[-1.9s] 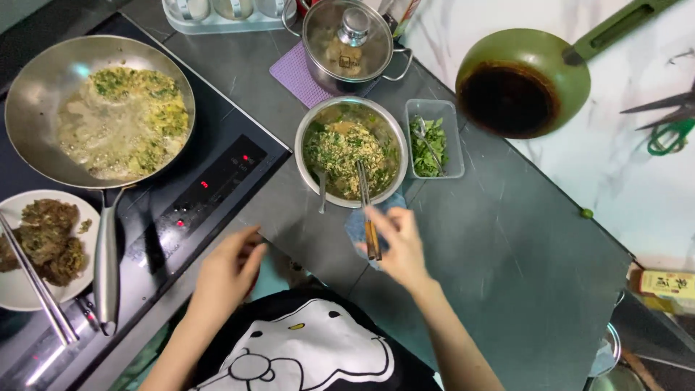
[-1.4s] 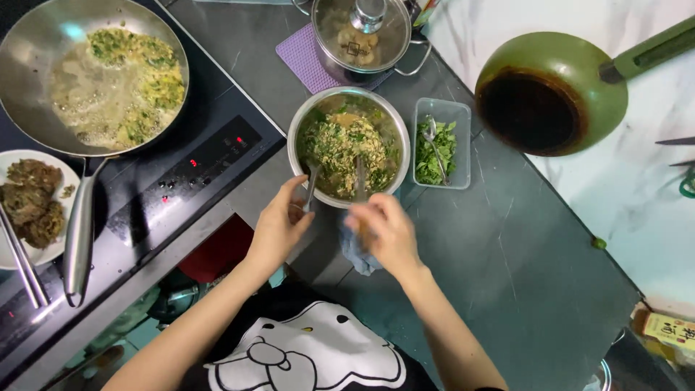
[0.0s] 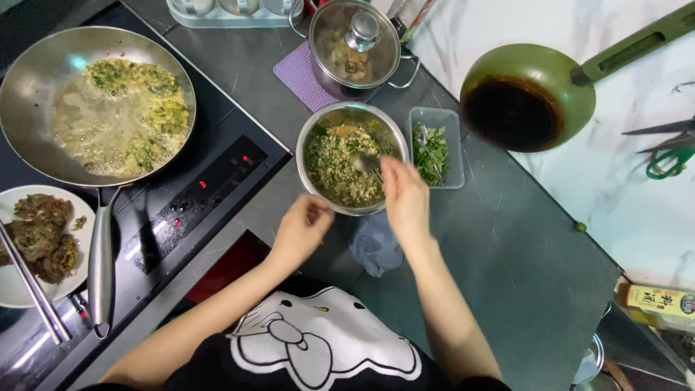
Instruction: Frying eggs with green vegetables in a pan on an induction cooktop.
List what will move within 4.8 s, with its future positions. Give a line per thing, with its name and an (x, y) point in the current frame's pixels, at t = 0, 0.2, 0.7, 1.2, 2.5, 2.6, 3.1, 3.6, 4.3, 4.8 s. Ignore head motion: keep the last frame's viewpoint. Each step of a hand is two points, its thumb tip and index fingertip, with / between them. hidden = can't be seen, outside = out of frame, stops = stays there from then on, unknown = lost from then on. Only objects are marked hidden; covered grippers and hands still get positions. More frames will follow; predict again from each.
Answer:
metal spoon: (371, 165) (376, 162) hidden hidden (376, 181) (367, 179) (382, 174) (381, 172) (357, 187) (359, 176)
left hand: (331, 213)/(324, 206) (320, 189)/(300, 176) (323, 188)/(310, 170) stops
right hand: (384, 169)/(382, 161) (381, 131)/(381, 126) (352, 190)/(350, 180) (356, 210)/(345, 198) (385, 179)/(386, 179) (384, 171)/(382, 171) (389, 176)/(390, 171) (395, 170)/(393, 166) (375, 181)/(372, 180) (356, 174)/(355, 164)

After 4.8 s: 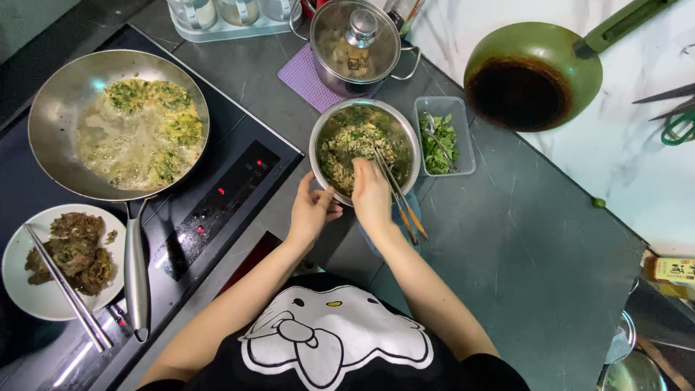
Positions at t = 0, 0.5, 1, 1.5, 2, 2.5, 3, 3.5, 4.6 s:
metal spoon: (364, 173) (364, 161) (355, 170) (378, 153) (349, 157) (374, 158) (397, 120) (135, 118) (120, 118)
left hand: (331, 190)/(317, 173) (331, 191)/(317, 175) (330, 190)/(315, 173) (330, 189)/(315, 174) (330, 190)/(317, 174) (329, 190)/(314, 173) (251, 223)/(233, 197) (97, 307)/(59, 290) (77, 287)/(46, 268)
right hand: (360, 171)/(359, 161) (388, 164)/(377, 163) (379, 168)/(370, 170) (405, 157)/(394, 157) (364, 158)/(358, 158) (397, 163)/(387, 162) (427, 126)/(415, 125) (151, 97)/(149, 102) (138, 100)/(136, 108)

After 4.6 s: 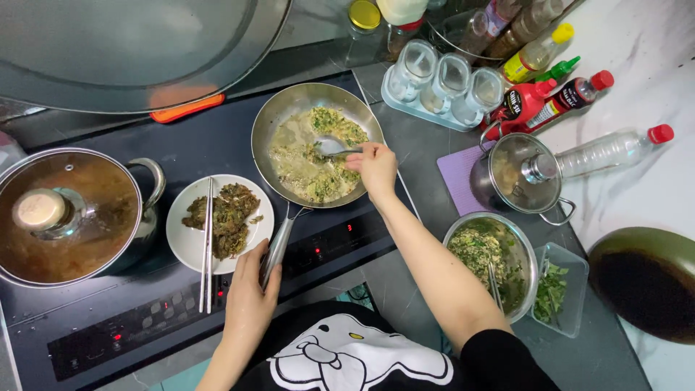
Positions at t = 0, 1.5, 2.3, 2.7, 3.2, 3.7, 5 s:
metal spoon: (342, 149) (515, 251) (500, 253) (491, 268) (509, 266) (546, 230) (334, 166)
left hand: (278, 266)/(264, 239) (445, 276)/(436, 264) (457, 270)/(455, 267) (458, 271)/(456, 268) (457, 271)/(456, 267) (418, 276)/(417, 263) (290, 266)/(281, 249)
right hand: (364, 144)/(356, 147) (537, 260)/(531, 252) (513, 259)/(509, 255) (516, 282)/(502, 276) (532, 286)/(517, 278) (583, 252)/(560, 242) (357, 158)/(347, 163)

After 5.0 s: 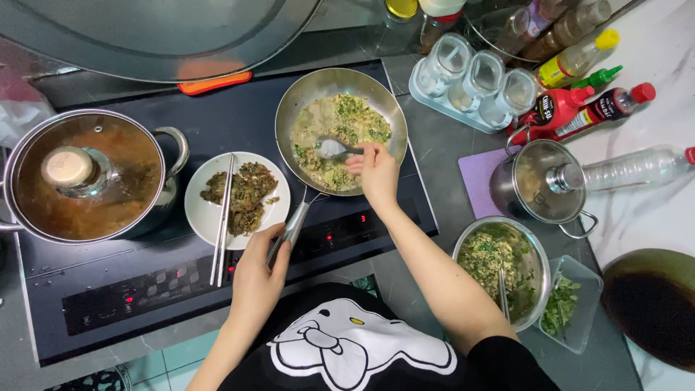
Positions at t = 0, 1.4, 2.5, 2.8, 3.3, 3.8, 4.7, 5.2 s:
metal spoon: (343, 150) (347, 154) (532, 252) (524, 254) (510, 257) (497, 260) (498, 274) (492, 297)
left hand: (287, 245)/(280, 226) (298, 248)/(293, 228) (417, 276)/(420, 264) (454, 283)/(450, 274) (451, 277)/(449, 272) stops
right hand: (367, 144)/(357, 149) (367, 151)/(361, 153) (566, 272)/(551, 264) (499, 287)/(498, 278) (505, 281)/(503, 267) (509, 280)/(508, 262) (518, 271)/(514, 273) (504, 312)/(500, 298)

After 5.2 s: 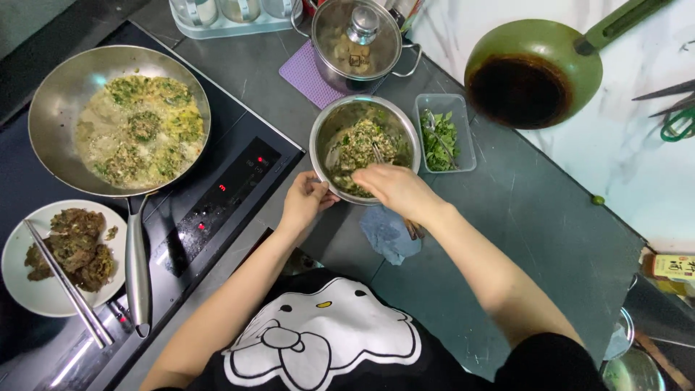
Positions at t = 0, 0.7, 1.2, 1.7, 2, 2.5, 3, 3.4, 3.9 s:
metal spoon: (350, 178) (351, 180) (373, 175) (367, 163) (360, 156) (362, 166) (363, 176) (364, 167) (365, 164)
right hand: (365, 183)/(357, 174) (365, 182)/(360, 174) (380, 160)/(384, 162) (378, 154)/(378, 153) (372, 149)/(372, 148) (380, 161)/(386, 167) (380, 167)/(372, 173) (388, 167)/(377, 170) (391, 167)/(379, 168)

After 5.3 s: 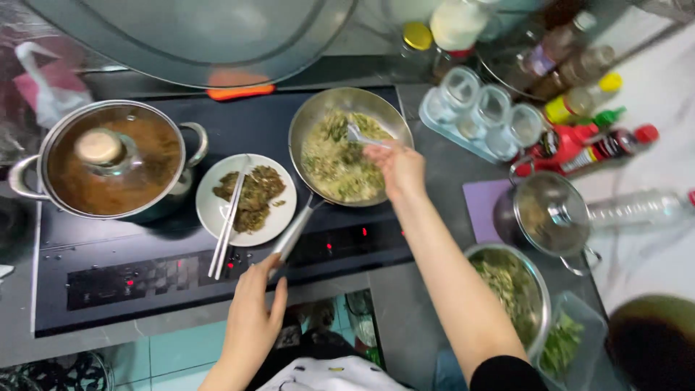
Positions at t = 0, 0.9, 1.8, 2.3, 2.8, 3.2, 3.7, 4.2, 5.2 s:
metal spoon: (366, 139) (331, 122) (334, 139) (334, 138) (430, 136) (558, 257) (531, 285) (507, 309) (506, 326)
left hand: (282, 283)/(276, 256) (257, 265)/(248, 242) (257, 263)/(246, 241) (257, 267)/(245, 243) (281, 263)/(272, 237) (371, 279)/(374, 255) (457, 306)/(455, 292) (461, 301)/(453, 291) (463, 296)/(458, 293)
right hand: (393, 138)/(379, 139) (352, 118)/(347, 119) (355, 130)/(349, 137) (363, 130)/(356, 132) (468, 144)/(454, 144) (622, 289)/(594, 272) (528, 308)/(528, 299) (520, 317)/(520, 311) (530, 327)/(521, 328)

